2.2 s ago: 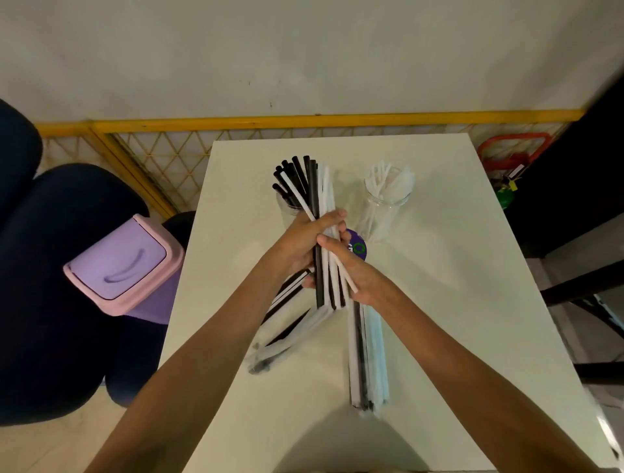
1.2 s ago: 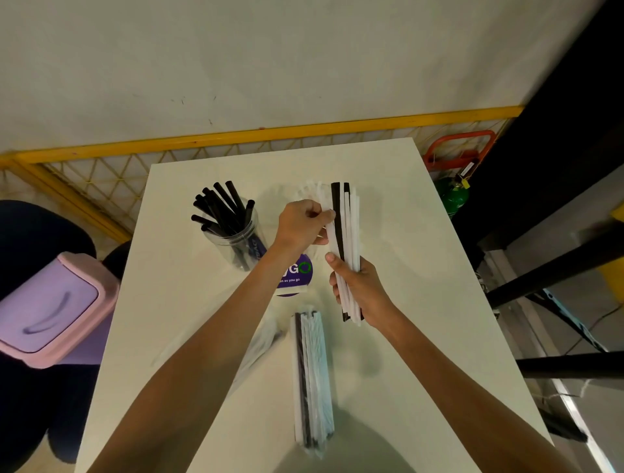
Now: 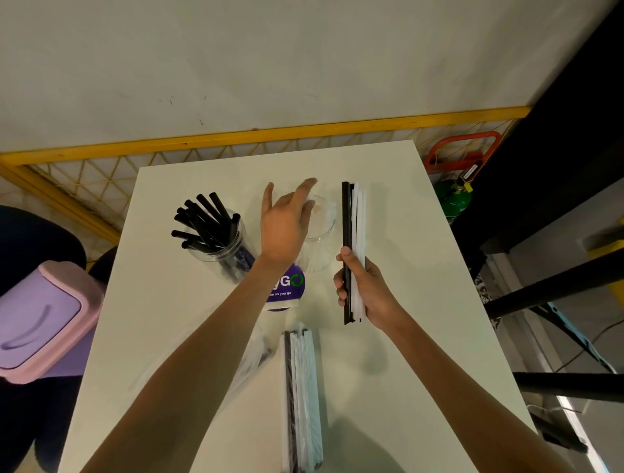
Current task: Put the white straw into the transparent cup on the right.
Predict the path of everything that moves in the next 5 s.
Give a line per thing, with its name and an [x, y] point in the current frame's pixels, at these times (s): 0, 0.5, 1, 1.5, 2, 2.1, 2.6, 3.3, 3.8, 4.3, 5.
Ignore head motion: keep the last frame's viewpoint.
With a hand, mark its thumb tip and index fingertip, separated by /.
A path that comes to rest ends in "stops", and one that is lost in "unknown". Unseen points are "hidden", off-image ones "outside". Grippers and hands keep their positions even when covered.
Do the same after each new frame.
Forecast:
bunch of black and white straws: [353, 252] [340, 256] [301, 262] [278, 264] [268, 265] [268, 266] [264, 266] [276, 261] [319, 268] [345, 266] [363, 256]
few black straws: hidden hidden [290, 259] [229, 237] [174, 198] [183, 211] hidden hidden hidden hidden hidden
few white straws: hidden hidden hidden hidden hidden hidden hidden hidden hidden [339, 268] [284, 161]
left hand: [306, 197]/[307, 178] [314, 209]/[307, 193] [281, 210]/[283, 211] [206, 186]/[199, 180] [147, 157]/[126, 117] [161, 169]/[150, 135] [195, 210]/[202, 204] [272, 213]/[257, 198] [316, 236]/[311, 239] [330, 238]/[328, 244] [272, 133]/[274, 130]
right hand: [340, 248]/[335, 263] [327, 251]/[320, 264] [288, 259]/[274, 267] [257, 265]/[246, 282] [251, 272]/[244, 282] [251, 273]/[246, 284] [251, 269]/[244, 282] [264, 261]/[267, 282] [309, 264]/[304, 281] [341, 260]/[330, 284] [351, 252]/[349, 274]

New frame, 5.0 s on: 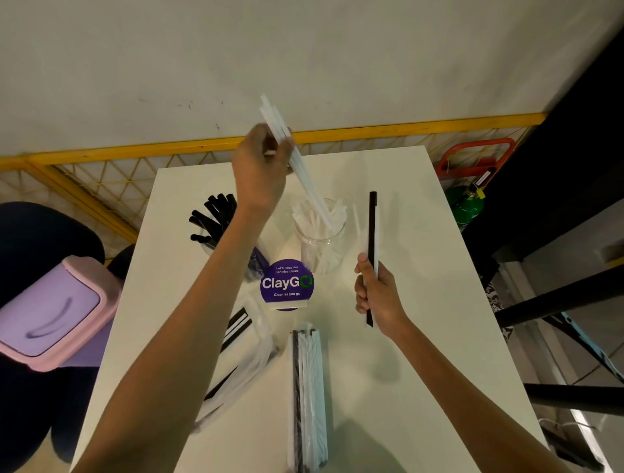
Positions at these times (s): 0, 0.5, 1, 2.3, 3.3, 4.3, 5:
bunch of black and white straws: [371, 258] [372, 256] [372, 253] [369, 249] [366, 253] [356, 253] [360, 253]
few white straws: [297, 164] [311, 201] [318, 209] hidden hidden hidden hidden
white straw: [358, 239] [361, 235] [359, 233] [361, 235] [295, 163] hidden hidden
left hand: [287, 137]/[288, 134] [310, 179]/[304, 172] [326, 204]/[317, 172] [333, 200]/[332, 187] [283, 128]/[253, 90] [330, 210]/[325, 192] [319, 174]/[305, 147]
right hand: [360, 254]/[358, 275] [360, 251]/[358, 273] [359, 249]/[357, 271] [365, 244]/[347, 262] [359, 248]/[342, 262] [364, 247]/[343, 268] [361, 247]/[345, 267]

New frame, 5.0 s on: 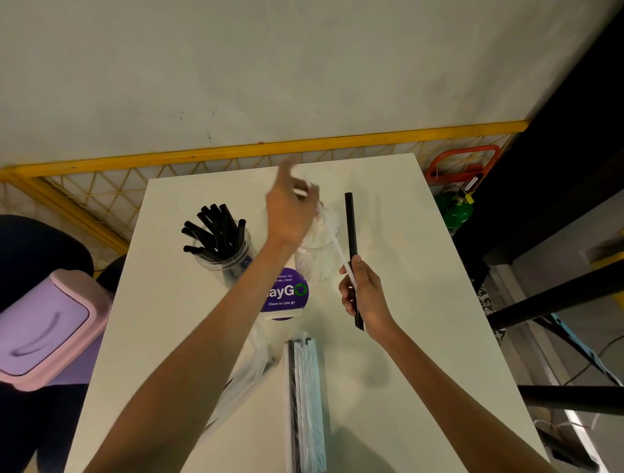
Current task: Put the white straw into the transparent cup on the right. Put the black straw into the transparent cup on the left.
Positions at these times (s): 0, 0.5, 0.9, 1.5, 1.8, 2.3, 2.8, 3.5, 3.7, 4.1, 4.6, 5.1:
bunch of black and white straws: [354, 260] [355, 258] [357, 258] [341, 259] [301, 263] [158, 183] hidden hidden hidden hidden hidden hidden
white straw: [336, 244] [299, 190] hidden hidden hidden hidden hidden hidden hidden hidden hidden hidden
left hand: [312, 183]/[297, 158] [294, 157]/[292, 130] [318, 216]/[323, 207] [323, 206]/[312, 185] [296, 218]/[281, 185] [133, 149]/[93, 109] [213, 222]/[218, 211] [207, 235]/[207, 213] [192, 276]/[196, 254] [209, 363]/[217, 351] [217, 366]/[206, 343] [225, 370]/[217, 358]
right hand: [354, 255]/[340, 275] [356, 254]/[338, 273] [358, 255]/[341, 273] [343, 258]/[325, 275] [302, 263]/[287, 283] [267, 273]/[250, 288] [267, 265]/[249, 277] [262, 259]/[247, 271] [245, 274]/[236, 280] [233, 308]/[224, 312] [240, 322]/[234, 320] [246, 329]/[239, 328]

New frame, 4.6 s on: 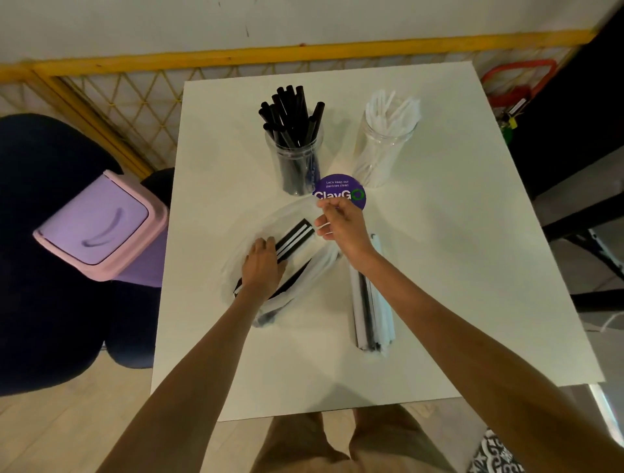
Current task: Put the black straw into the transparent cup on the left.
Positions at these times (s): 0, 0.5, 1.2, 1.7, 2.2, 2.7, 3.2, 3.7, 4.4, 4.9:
bunch of black and white straws: [276, 256] [279, 261] [285, 263] [293, 192] [354, 158] [400, 163] [442, 158] [456, 150] [482, 140] [480, 132]
few white straws: hidden hidden hidden hidden hidden hidden [408, 152] [422, 151] [409, 52] [407, 108]
left hand: [284, 258]/[271, 239] [291, 263]/[281, 253] [295, 258]/[289, 256] [311, 165]/[307, 195] [363, 122]/[360, 149] [403, 126]/[396, 138] [404, 115]/[404, 124] [421, 113]/[416, 122] [412, 5]/outside [405, 93]/[410, 53]
right hand: [323, 204]/[317, 203] [327, 212]/[319, 213] [337, 203]/[331, 204] [324, 177]/[304, 200] [328, 184]/[331, 203] [369, 179]/[381, 196] [416, 164]/[404, 184] [433, 155]/[418, 177] [449, 148]/[443, 166] [450, 145]/[442, 163]

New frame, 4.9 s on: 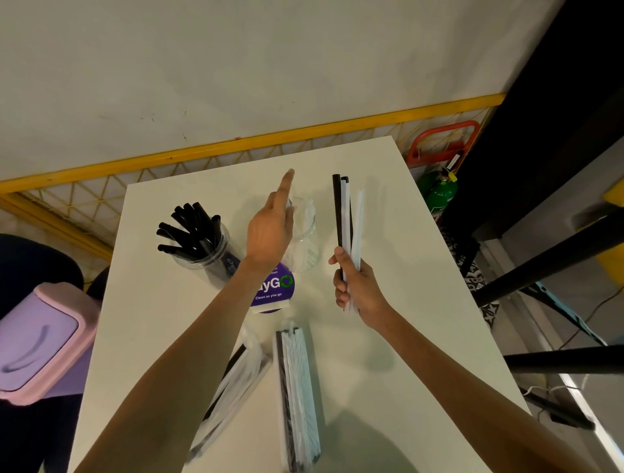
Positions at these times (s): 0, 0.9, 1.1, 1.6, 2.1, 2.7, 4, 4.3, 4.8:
bunch of black and white straws: [348, 243] [334, 244] [330, 244] [334, 248] [333, 248] [350, 238] [349, 224] stops
few white straws: hidden hidden hidden [322, 249] [322, 261] [243, 155] [280, 191] [277, 188] [286, 206]
left hand: [289, 202]/[285, 170] [335, 209]/[319, 198] [346, 218]/[320, 216] [322, 223]/[310, 247] [314, 228]/[317, 237] [226, 122]/[232, 127] [281, 185]/[277, 179] [280, 184]/[276, 177] [287, 189]/[276, 169]
right hand: [336, 248]/[331, 265] [320, 254]/[325, 268] [319, 261]/[327, 271] [315, 265]/[329, 270] [325, 253]/[321, 273] [337, 245]/[333, 263] [335, 232]/[329, 247] stops

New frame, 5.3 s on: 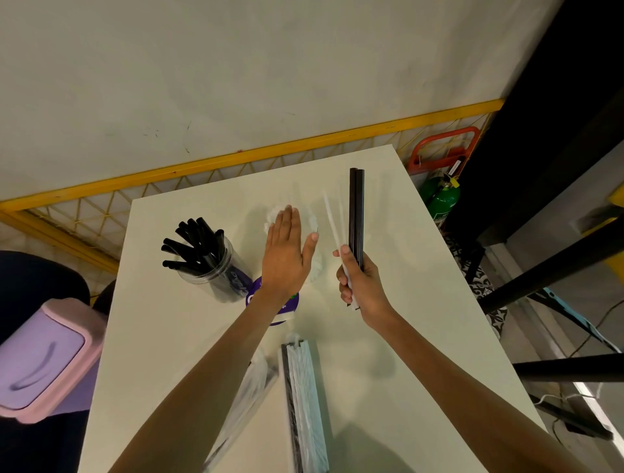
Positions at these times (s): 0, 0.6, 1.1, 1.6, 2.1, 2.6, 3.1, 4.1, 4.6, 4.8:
bunch of black and white straws: [356, 238] [326, 250] [338, 250] [338, 249] [332, 251] [279, 272] [241, 285] [217, 272] [163, 229] [107, 193]
white straw: [337, 244] [317, 260] [244, 168] [291, 210] hidden hidden hidden hidden hidden hidden
black straw: hidden [319, 248] [332, 247] [332, 246] [327, 248] [271, 266] [84, 196] hidden hidden hidden
left hand: [315, 233]/[293, 208] [305, 228]/[314, 228] [233, 143]/[182, 98] [293, 204]/[284, 174] [295, 219]/[293, 202] [255, 227]/[252, 216] [38, 170]/[4, 150] [172, 234]/[177, 220] [131, 194]/[89, 161] [64, 162]/[7, 126]
right hand: [342, 244]/[332, 257] [320, 256]/[306, 276] [330, 256]/[316, 270] [329, 255]/[314, 268] [324, 256]/[309, 267] [270, 279]/[257, 296] [238, 284]/[218, 309] [221, 276]/[205, 286] [225, 271]/[206, 288] [226, 273]/[208, 289]

